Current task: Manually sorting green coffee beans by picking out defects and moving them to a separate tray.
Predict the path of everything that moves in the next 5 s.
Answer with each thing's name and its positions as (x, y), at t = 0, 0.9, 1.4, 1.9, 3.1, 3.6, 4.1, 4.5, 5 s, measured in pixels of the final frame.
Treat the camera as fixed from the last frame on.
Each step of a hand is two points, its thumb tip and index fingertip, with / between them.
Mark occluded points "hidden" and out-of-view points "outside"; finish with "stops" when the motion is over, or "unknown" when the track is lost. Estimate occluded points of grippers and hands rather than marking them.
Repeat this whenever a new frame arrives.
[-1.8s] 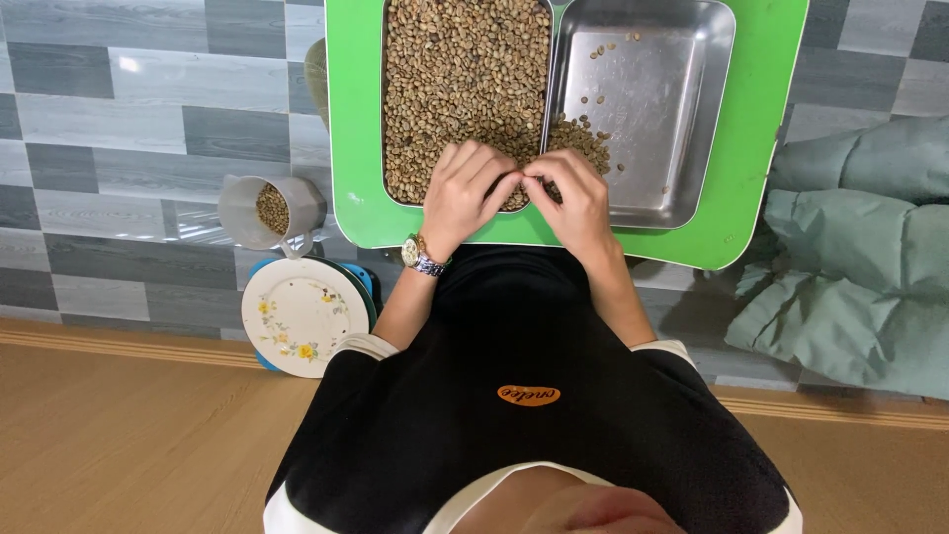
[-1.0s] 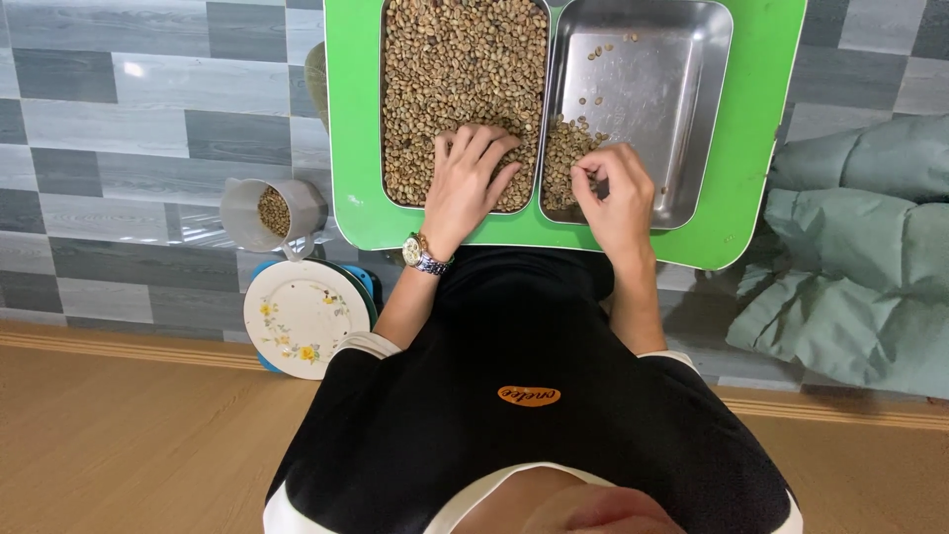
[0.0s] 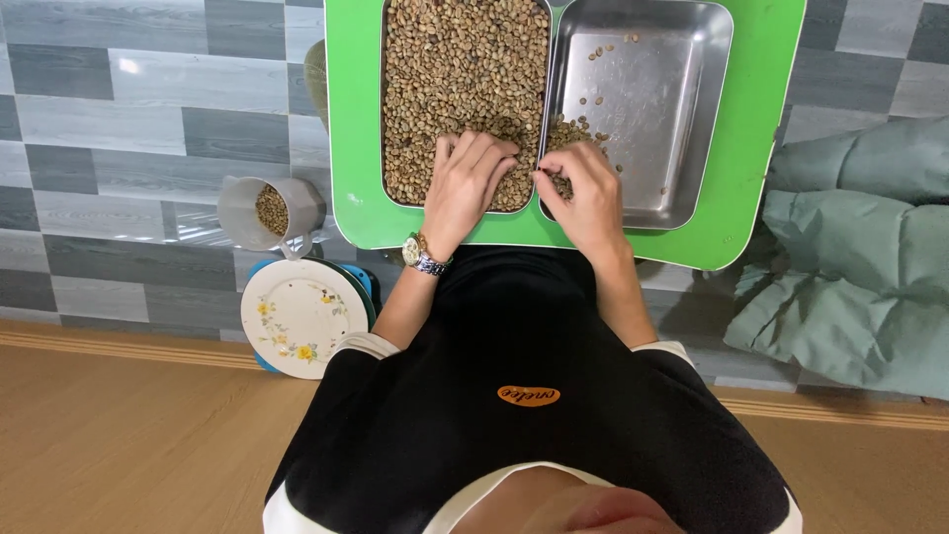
left hand: (518, 157)/(517, 153) (509, 158)/(511, 156) (504, 148)/(505, 147) (484, 137)/(486, 135) (521, 164)/(515, 161) (519, 165)/(517, 159) (522, 162)/(525, 159) (516, 161)/(524, 155) (516, 165)/(519, 164)
right hand: (539, 168)/(544, 163) (518, 171)/(517, 161) (518, 173)/(519, 164) (516, 174)/(518, 167) (527, 176)/(534, 176) (583, 163)/(590, 161) (580, 166)/(584, 161) (532, 173)/(536, 163) (521, 167)/(515, 149)

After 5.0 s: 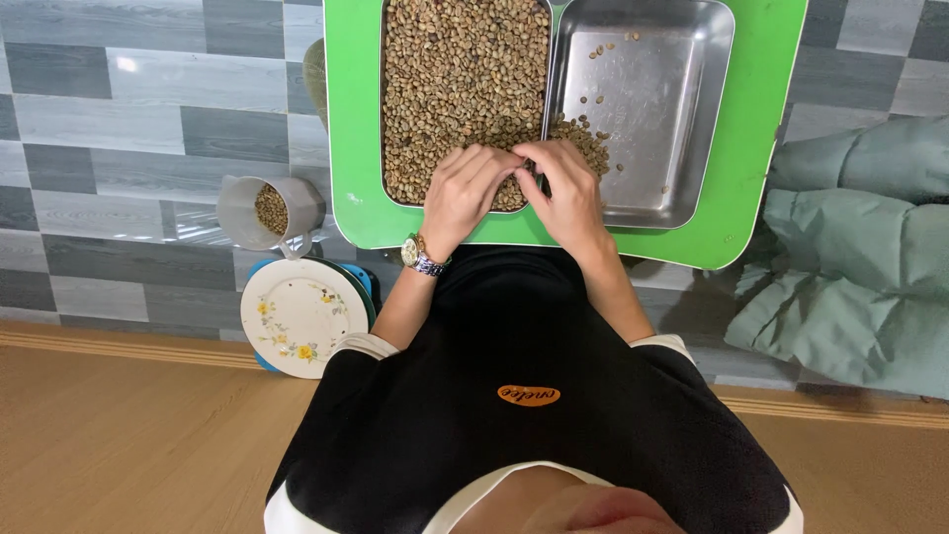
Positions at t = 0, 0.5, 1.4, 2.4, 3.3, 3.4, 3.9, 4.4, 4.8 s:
green coffee bean: hidden hidden hidden (513, 167) (527, 167) (539, 167) hidden hidden hidden
left hand: (516, 165)/(518, 164) (513, 167)/(520, 168) (512, 167)/(511, 166) (511, 167)/(511, 164) (505, 166)/(503, 157) (505, 164)/(503, 157) (500, 163)/(507, 153) (499, 163)/(509, 141) (499, 164)/(507, 140)
right hand: (521, 166)/(515, 148) (519, 167)/(514, 154) (571, 163)/(568, 161) (512, 170)/(512, 157) (533, 167)/(528, 163) (544, 167)/(540, 163) (552, 164)/(550, 153) (505, 167)/(502, 159) (506, 164)/(504, 165)

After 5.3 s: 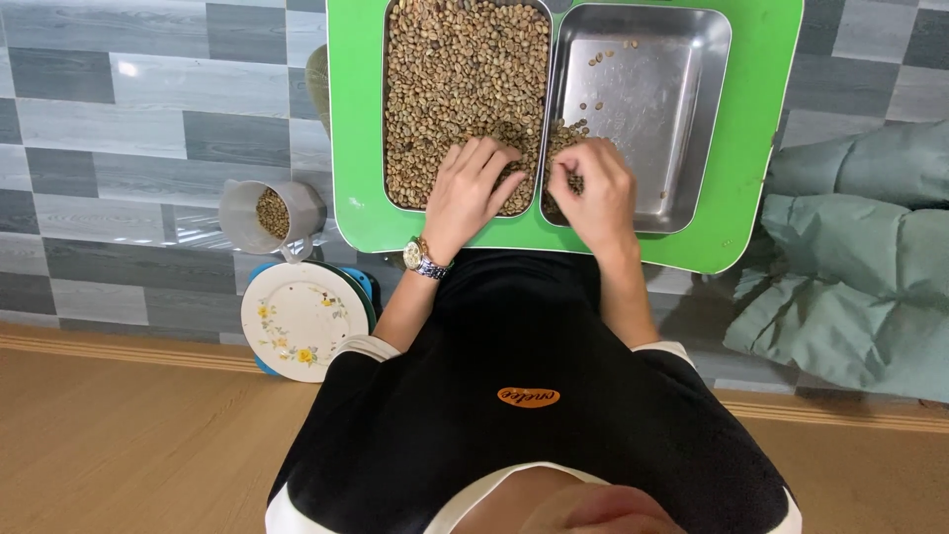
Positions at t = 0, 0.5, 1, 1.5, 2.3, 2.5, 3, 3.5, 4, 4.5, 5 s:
green coffee bean: hidden hidden hidden (516, 170) (510, 169) (507, 168) (543, 166) hidden hidden hidden hidden
left hand: (525, 171)/(520, 157) (522, 169)/(519, 168) (522, 170)/(520, 166) (518, 169)/(513, 164) (508, 170)/(505, 163) (507, 171)/(502, 159) (510, 172)/(504, 165) (502, 181)/(502, 174) (503, 177)/(505, 175) stops
right hand: (562, 161)/(561, 162) (590, 169)/(595, 162) (546, 173)/(549, 167) (514, 174)/(518, 164) (507, 167)/(507, 167) (509, 166)/(506, 165) (545, 166)/(543, 163) (579, 172)/(582, 166) (523, 200)/(535, 184) (514, 194)/(516, 184) (514, 186)/(508, 184)

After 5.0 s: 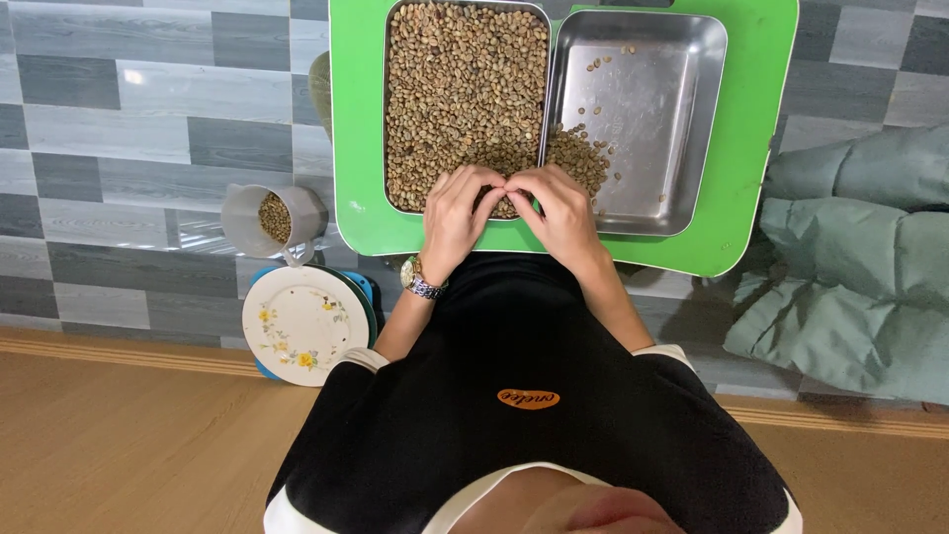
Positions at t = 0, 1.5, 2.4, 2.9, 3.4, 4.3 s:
right hand: (513, 189)/(507, 188) (599, 168)/(600, 163) (512, 192)/(512, 187) (512, 194)/(512, 193) (520, 185)/(518, 186) (578, 170)/(580, 169)

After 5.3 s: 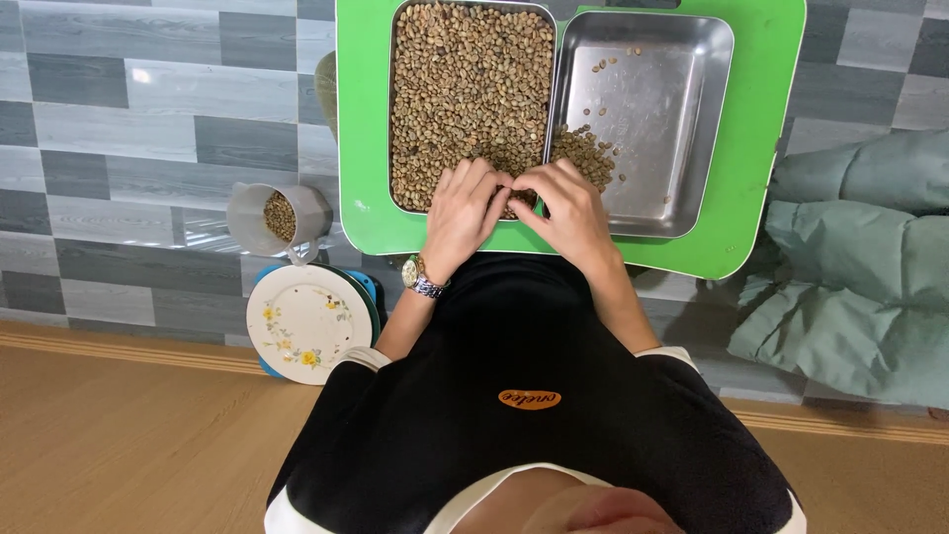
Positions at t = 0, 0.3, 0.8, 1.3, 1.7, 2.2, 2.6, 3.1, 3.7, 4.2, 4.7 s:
green coffee bean: (510, 188) (512, 187) (513, 188) (515, 188) (545, 181) hidden hidden hidden hidden hidden hidden
right hand: (513, 196)/(516, 186) (516, 192)/(517, 181) (520, 189)/(515, 183) (519, 184)/(517, 187) (548, 177)/(546, 182) (528, 195)/(529, 187) (504, 211)/(509, 205) (511, 211)/(512, 207) (522, 211)/(517, 212) (519, 209)/(516, 207) (528, 197)/(521, 194)

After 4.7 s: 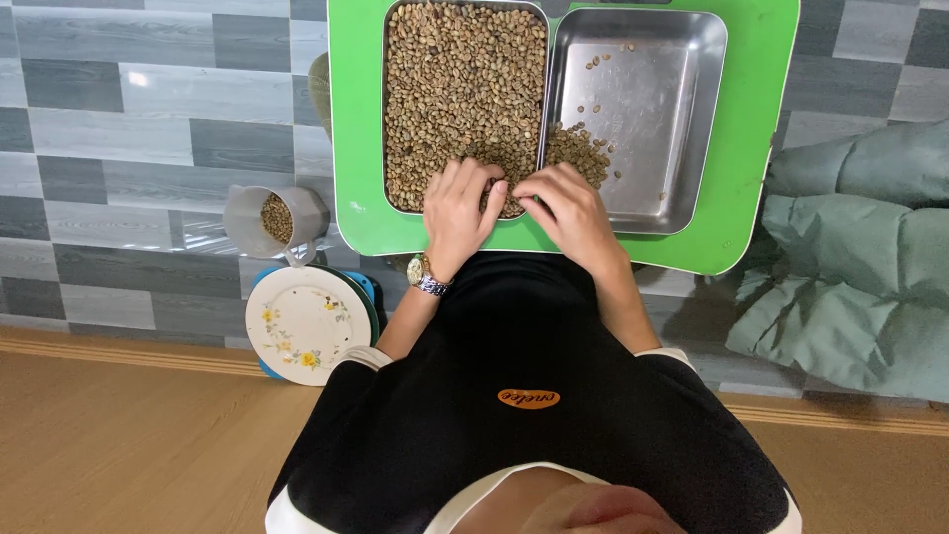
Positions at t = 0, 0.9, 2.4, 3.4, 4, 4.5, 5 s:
green coffee bean: hidden hidden (513, 200) (517, 200) (556, 182) hidden hidden
left hand: (506, 180)/(502, 174) (508, 183)/(502, 183) (516, 198)/(504, 193) (519, 199)/(509, 197) (502, 197)/(490, 192) (502, 197)/(493, 193) (510, 196)/(500, 193)
right hand: (524, 197)/(517, 194) (525, 202)/(526, 194) (514, 200)/(517, 195) (519, 193)/(521, 199) (556, 182)/(558, 188) (549, 184)/(552, 186) (531, 193)/(539, 189)

